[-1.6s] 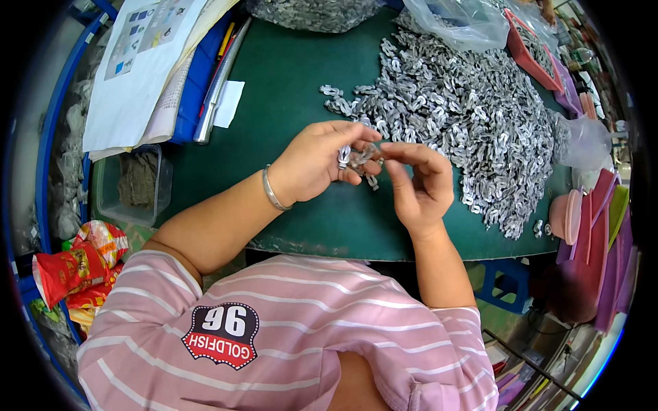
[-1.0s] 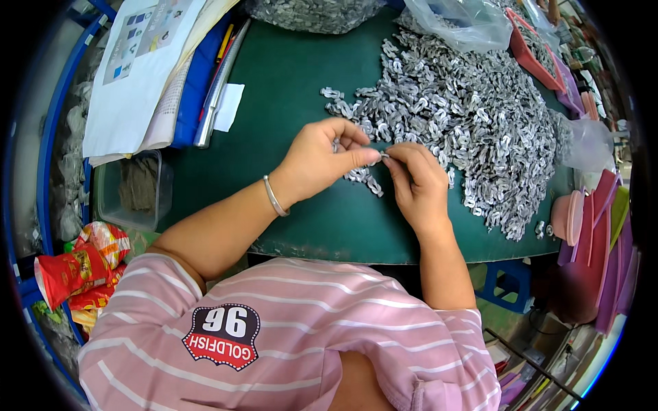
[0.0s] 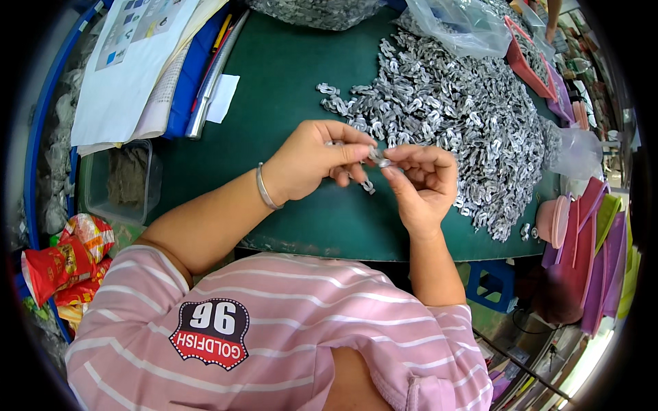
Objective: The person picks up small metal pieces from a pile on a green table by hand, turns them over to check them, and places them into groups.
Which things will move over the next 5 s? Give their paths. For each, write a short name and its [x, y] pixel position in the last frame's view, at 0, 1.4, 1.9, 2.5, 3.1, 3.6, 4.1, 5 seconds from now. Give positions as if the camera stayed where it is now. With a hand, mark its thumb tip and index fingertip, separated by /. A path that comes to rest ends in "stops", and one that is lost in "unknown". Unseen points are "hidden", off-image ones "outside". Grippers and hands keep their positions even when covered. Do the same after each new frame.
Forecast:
handful of small metal pieces: [332, 145] [334, 144] [328, 159] [337, 150] [331, 155] [324, 131] [325, 133] [319, 139]
small metal piece: hidden [380, 155] [372, 144] hidden hidden hidden hidden hidden
small metal piece: hidden hidden hidden [375, 158] [371, 138] hidden hidden hidden
left hand: [366, 153]/[372, 150] [369, 151]/[376, 142] [359, 138]/[370, 134] [371, 163]/[373, 151] [355, 130]/[368, 134] [356, 132]/[352, 129] [359, 139]/[356, 126] [333, 105]/[341, 115]
right hand: [389, 172]/[417, 155] [382, 171]/[415, 151] [391, 162]/[402, 152] [379, 164]/[379, 160] [398, 147]/[401, 136] [356, 176]/[362, 164] [366, 156]/[371, 149] [365, 155]/[366, 146]

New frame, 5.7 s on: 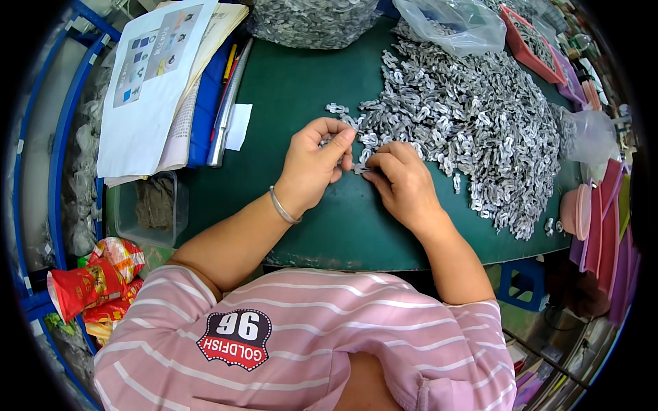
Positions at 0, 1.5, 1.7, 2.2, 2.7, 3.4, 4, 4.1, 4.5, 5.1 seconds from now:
small metal piece: hidden hidden hidden hidden hidden [362, 105] [370, 104] [368, 105] [373, 111] [369, 136]
right hand: [373, 173]/[376, 162] [388, 158]/[389, 147] [394, 151]/[394, 142] [394, 158]/[398, 144] [382, 134]/[375, 120] [391, 157]/[388, 146] [388, 106]/[381, 96] [387, 104]/[383, 97] [389, 116]/[389, 110] [387, 134]/[385, 129]

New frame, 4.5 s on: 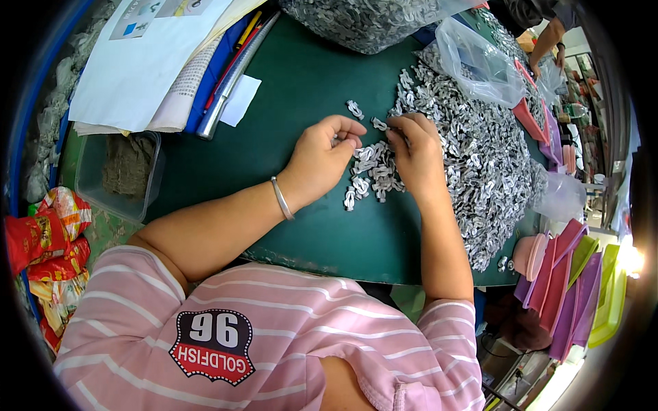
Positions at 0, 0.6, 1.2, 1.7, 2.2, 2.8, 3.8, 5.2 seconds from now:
handful of small metal pieces: [337, 141] [342, 150] [332, 137] [333, 131] [350, 144] [332, 135] [325, 133] [347, 163]
small metal piece: [379, 124] [376, 150] hidden hidden hidden hidden hidden hidden
small metal piece: [355, 109] [355, 109] [355, 109] [368, 121] [380, 148] hidden hidden hidden
left hand: [354, 143]/[363, 132] [376, 154]/[376, 141] [340, 112]/[352, 117] [358, 123]/[356, 127] [372, 148]/[375, 144] [337, 108]/[350, 111] [343, 145]/[336, 128] [375, 187]/[372, 166]
right hand: [393, 133]/[395, 128] [390, 151]/[391, 146] [384, 112]/[384, 107] [383, 132]/[388, 125] [392, 153]/[386, 147] [380, 168]/[379, 158] [397, 171]/[405, 168] [381, 182]/[389, 176]

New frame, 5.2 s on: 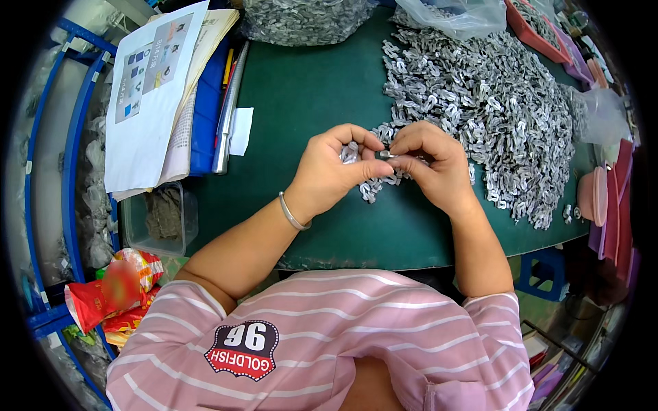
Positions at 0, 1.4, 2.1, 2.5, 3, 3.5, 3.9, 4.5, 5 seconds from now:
handful of small metal pieces: [351, 154] [355, 160] [349, 165] [350, 157] [356, 157] [355, 165] [351, 175] [349, 158] [352, 154]
left hand: [386, 168]/[378, 148] [386, 165]/[379, 154] [355, 127]/[368, 141] [369, 141]/[370, 143] [388, 158]/[381, 147] [364, 134]/[380, 137] [370, 140]/[373, 147] [371, 141]/[373, 136] [383, 156]/[381, 141]
right hand: [395, 162]/[399, 152] [401, 163]/[407, 155] [412, 144]/[419, 139] [402, 150]/[410, 140] [397, 154]/[402, 149] [417, 141]/[426, 120] [394, 151]/[399, 138] [401, 150]/[404, 139] [402, 150]/[395, 144]

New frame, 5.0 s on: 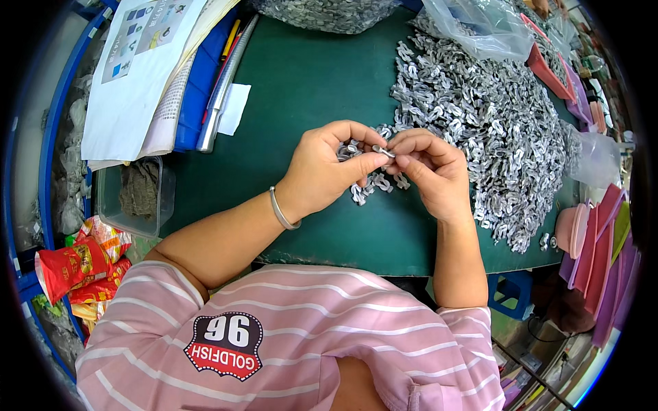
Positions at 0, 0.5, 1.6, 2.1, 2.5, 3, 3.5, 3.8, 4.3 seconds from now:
handful of small metal pieces: [350, 152] [354, 168] hidden hidden hidden hidden hidden hidden hidden
handful of small metal pieces: hidden hidden hidden hidden hidden [354, 155] [342, 134] [339, 126] [349, 143]
left hand: [382, 160]/[381, 144] [372, 143]/[382, 140] unknown
right hand: [401, 156]/[396, 149] [397, 167]/[425, 150] [414, 137]/[404, 129] [404, 149]/[421, 135] [418, 155]/[416, 143] [398, 165]/[406, 157] [418, 136]/[417, 125] [399, 136]/[394, 129] [399, 151]/[398, 144]

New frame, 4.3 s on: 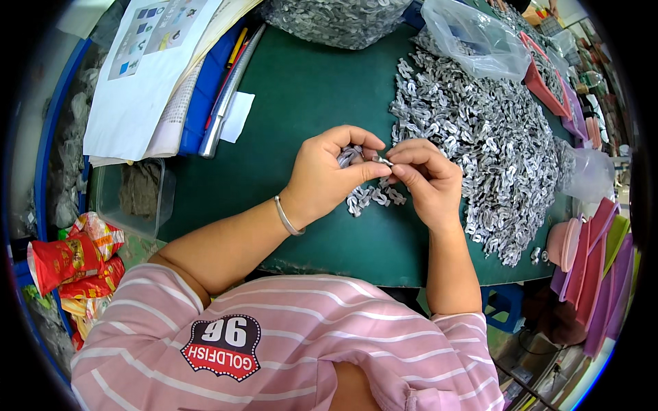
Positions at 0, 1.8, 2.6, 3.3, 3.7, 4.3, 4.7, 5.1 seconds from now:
handful of small metal pieces: [349, 156] [352, 159] [356, 167] [359, 173] [367, 198] [351, 187] [364, 190] [351, 202]
small metal piece: hidden [390, 159] [371, 159] hidden hidden hidden hidden hidden
small metal piece: hidden hidden hidden hidden hidden [394, 192] [401, 204] [384, 182]
left hand: [383, 165]/[378, 149] [382, 165]/[380, 146] [367, 137]/[386, 138] [392, 187]/[389, 171] [383, 178]/[393, 179] [379, 194]/[379, 184] [388, 201]/[389, 192] [370, 181]/[374, 183]
right hand: [396, 165]/[396, 159] [405, 166]/[407, 153] [407, 168]/[416, 161] [404, 184]/[404, 178] [413, 207]/[417, 204] [404, 199]/[401, 193] [398, 220]/[412, 214] [413, 182]/[425, 179]

